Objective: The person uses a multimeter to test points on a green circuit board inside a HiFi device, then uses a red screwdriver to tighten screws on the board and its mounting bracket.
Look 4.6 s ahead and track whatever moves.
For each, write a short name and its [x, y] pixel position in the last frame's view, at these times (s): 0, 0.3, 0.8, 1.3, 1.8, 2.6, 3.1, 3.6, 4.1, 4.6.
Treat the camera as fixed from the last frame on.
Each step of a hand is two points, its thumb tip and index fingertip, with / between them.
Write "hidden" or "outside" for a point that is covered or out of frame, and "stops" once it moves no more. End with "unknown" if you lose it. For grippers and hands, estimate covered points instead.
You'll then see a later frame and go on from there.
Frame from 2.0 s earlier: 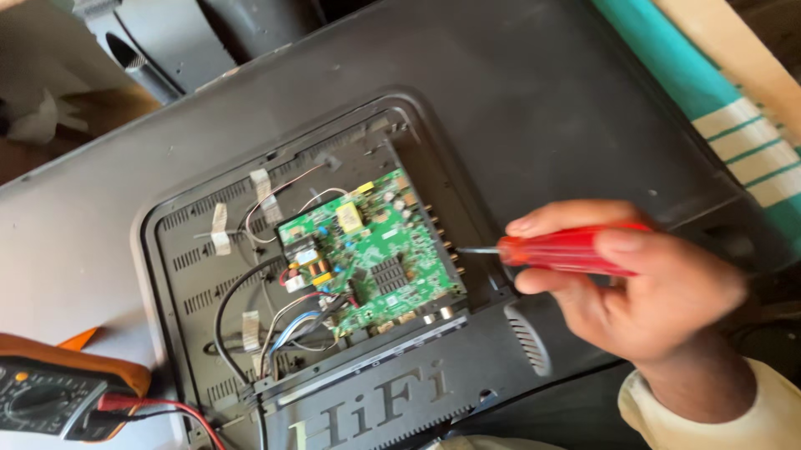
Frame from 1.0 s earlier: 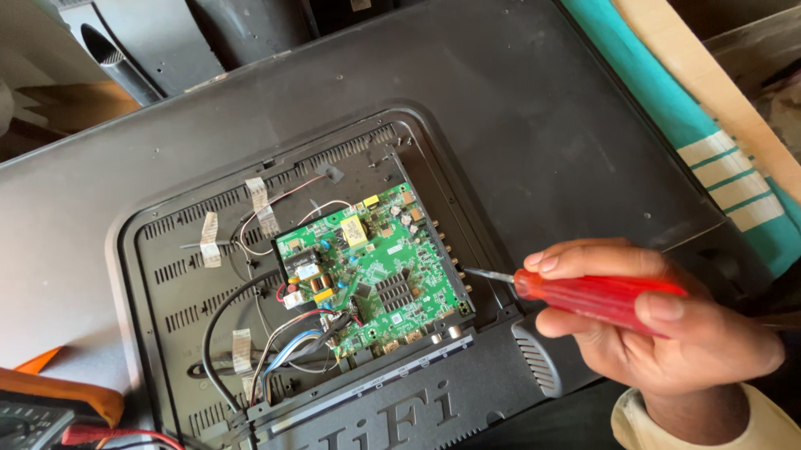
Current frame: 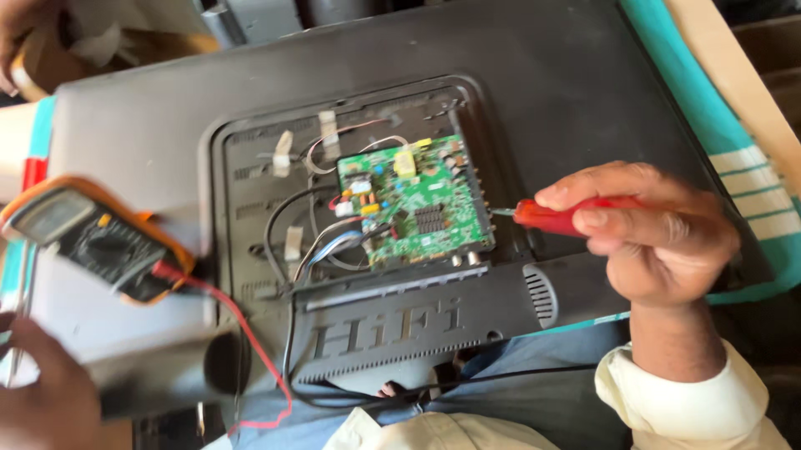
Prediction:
red-handled screwdriver: [557, 216] [566, 209] [585, 247] [582, 223] [579, 197] [564, 120] [638, 88] [631, 79] [680, 81] [727, 77]
black perforated bracket strip: [474, 181] [474, 181] [474, 181] [474, 181] [483, 183] [495, 185] [478, 172] [478, 166] [496, 147] [515, 128]
left hand: [37, 343]/[18, 331] [29, 343]/[16, 324] [29, 337]/[17, 322] [282, 298]/[268, 269] [517, 210]/[519, 190] [473, 142]/[487, 122] [463, 103]/[451, 97] [469, 102]/[452, 88] [489, 85]/[478, 71] [487, 62]/[447, 47]
right hand: [584, 226]/[583, 218] [607, 209]/[599, 204] [645, 288]/[633, 253] [618, 228]/[607, 215] [610, 208]/[599, 110] [523, 169]/[530, 113] [573, 122]/[605, 75] [572, 117]/[603, 69] [610, 98]/[666, 50] [659, 86]/[713, 45]

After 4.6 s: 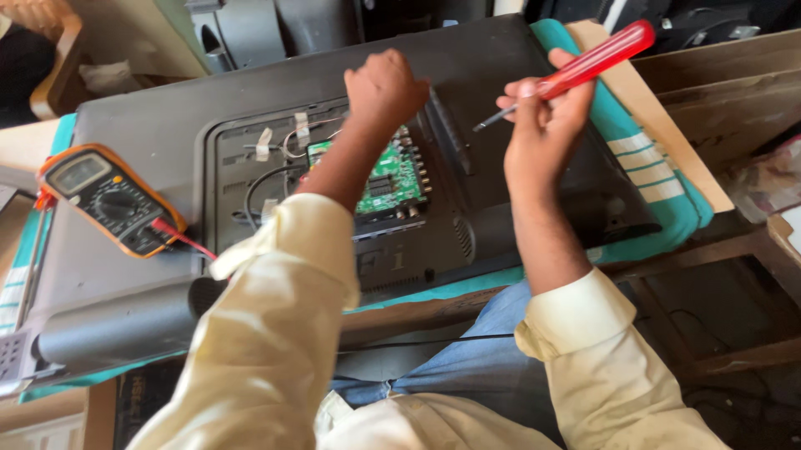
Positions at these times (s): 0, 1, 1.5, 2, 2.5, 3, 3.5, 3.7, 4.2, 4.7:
red-handled screwdriver: [569, 75] [426, 125] [417, 88] [321, 360] [347, 342] [351, 346] stops
green circuit board: [382, 177] [368, 172] [325, 126] [295, 237] [308, 234] [295, 227] [299, 227] [297, 222] [291, 224] [283, 227]
black perforated bracket strip: [449, 131] [406, 122] stops
left hand: [424, 82]/[394, 73] [317, 152]/[308, 145] [274, 143]/[260, 114] [168, 219]/[191, 194] [160, 233]/[174, 218] [274, 250]/[244, 230] [270, 231]/[251, 239] [260, 229]/[247, 243] [263, 226]/[243, 242] [255, 230]/[240, 248]
right hand: [527, 83]/[558, 55] [421, 166]/[436, 156] [382, 128]/[398, 124] [333, 313]/[339, 311] [353, 297]/[355, 304] [354, 302]/[356, 308] [357, 298]/[358, 306] [355, 296]/[357, 304] [352, 291]/[356, 301] [349, 296]/[354, 308]

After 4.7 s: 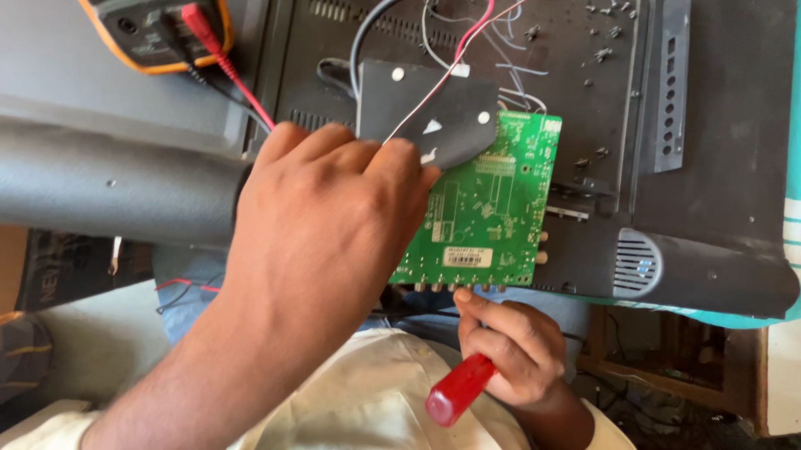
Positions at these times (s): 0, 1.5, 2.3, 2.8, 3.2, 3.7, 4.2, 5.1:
red-handled screwdriver: [464, 385] [465, 382] [473, 381] [469, 371] [532, 370] [507, 380] [554, 373] [546, 408]
green circuit board: [463, 188] [466, 179] [459, 192] [462, 197] [462, 197] [462, 197] [462, 197] [480, 223]
left hand: [429, 178]/[388, 197] [433, 175]/[393, 197] [307, 164]/[297, 155] [291, 160]/[287, 153] [282, 165]/[278, 160] [303, 150]/[298, 145] [317, 167]/[314, 156] [353, 270]/[378, 228]
right hand: [462, 298]/[477, 331] [466, 308]/[474, 319] [475, 303]/[480, 327] [462, 322]/[483, 326] [498, 325]/[536, 318] [503, 338]/[506, 316] [510, 324]/[530, 304] [540, 318]/[559, 307]

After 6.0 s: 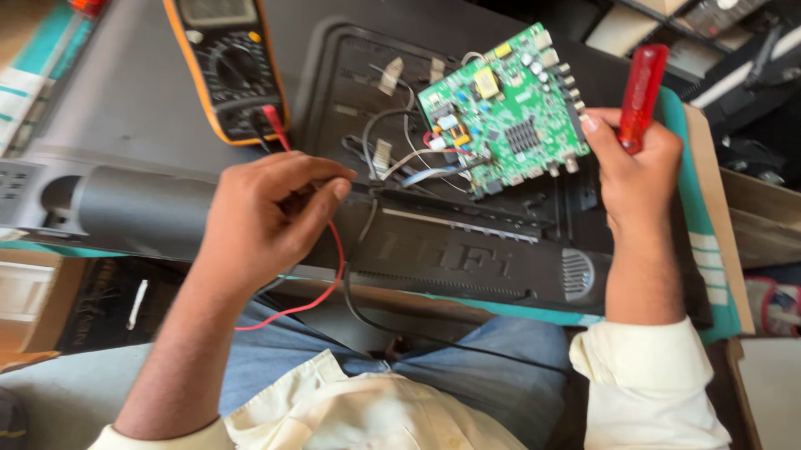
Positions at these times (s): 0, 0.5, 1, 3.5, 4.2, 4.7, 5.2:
red-handled screwdriver: [640, 103] [621, 101] [606, 113] [573, 142] [564, 158] [578, 157] [591, 156]
green circuit board: [503, 115] [500, 115] [505, 125] [512, 141] [511, 148] [511, 160] [512, 171]
left hand: [340, 188]/[344, 174] [458, 166]/[465, 144] [469, 126]/[468, 123] [469, 61]/[458, 59] [474, 77]/[483, 69] unknown
right hand: [587, 122]/[590, 115] [577, 116]/[579, 113] [567, 133]/[569, 129] [570, 163]/[578, 151] [568, 183]/[576, 160] unknown

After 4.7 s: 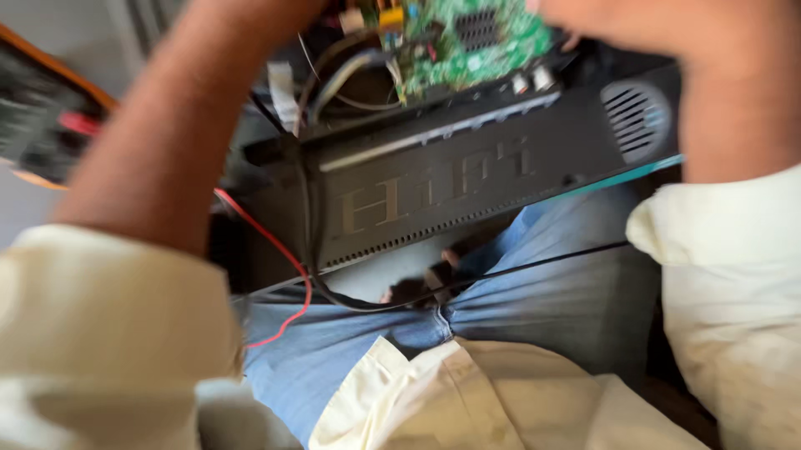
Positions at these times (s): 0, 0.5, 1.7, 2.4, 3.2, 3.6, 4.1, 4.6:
green circuit board: outside outside [474, 13] stops

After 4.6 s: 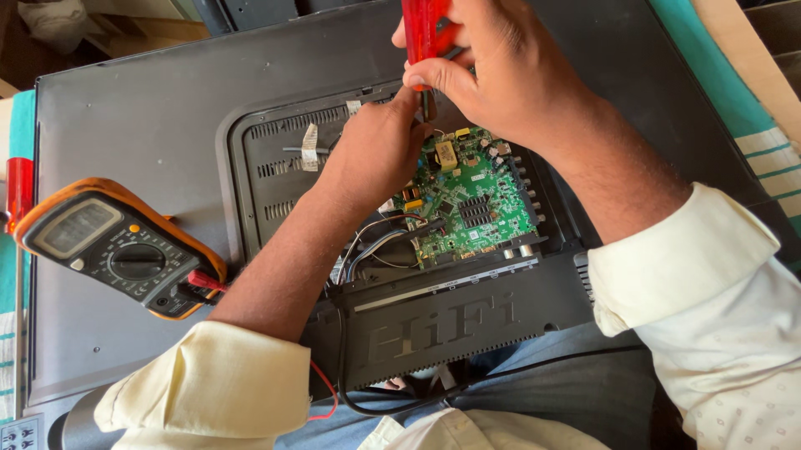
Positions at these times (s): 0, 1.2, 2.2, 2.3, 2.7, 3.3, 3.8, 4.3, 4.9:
red-handled screwdriver: [424, 44] [427, 49] [439, 48] [439, 52] [439, 56] [437, 54] [436, 37] [465, 38] [472, 25]
left hand: [426, 128]/[415, 102] [433, 95]/[438, 86] [434, 131]/[435, 119] [431, 130]/[433, 122] [431, 127]/[429, 113] [422, 125]/[431, 111] [449, 122]/[433, 106] [460, 119]/[449, 92] [451, 91]/[461, 56]
right hand: [417, 63]/[417, 18] [446, 6]/outside [457, 15]/outside [456, 11]/outside [446, 23]/outside [442, 5]/[448, 1] [409, 44]/outside [434, 31]/outside [432, 8]/outside

